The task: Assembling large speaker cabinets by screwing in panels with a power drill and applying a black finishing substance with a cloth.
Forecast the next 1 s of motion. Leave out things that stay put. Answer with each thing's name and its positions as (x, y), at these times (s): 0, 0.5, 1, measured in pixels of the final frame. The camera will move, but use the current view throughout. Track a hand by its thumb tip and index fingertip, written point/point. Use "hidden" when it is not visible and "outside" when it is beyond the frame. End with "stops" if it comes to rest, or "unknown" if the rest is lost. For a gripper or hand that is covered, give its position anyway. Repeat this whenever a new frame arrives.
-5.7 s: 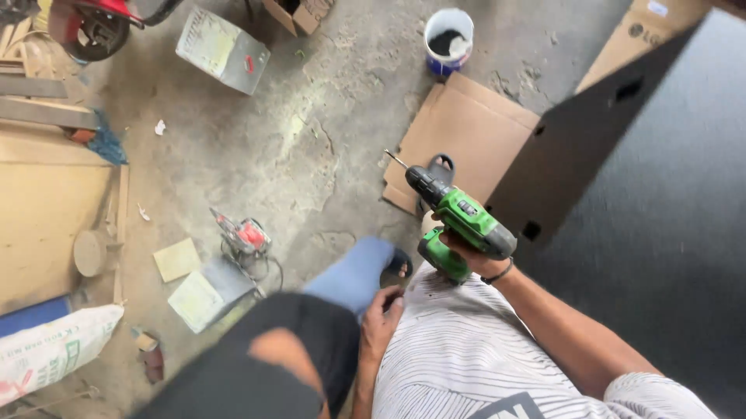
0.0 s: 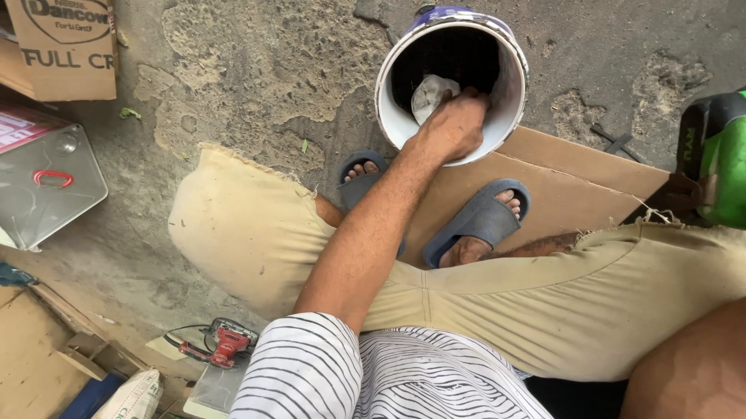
left hand: (471, 123)/(483, 111) (479, 112)/(486, 78) (529, 61)/(500, 65)

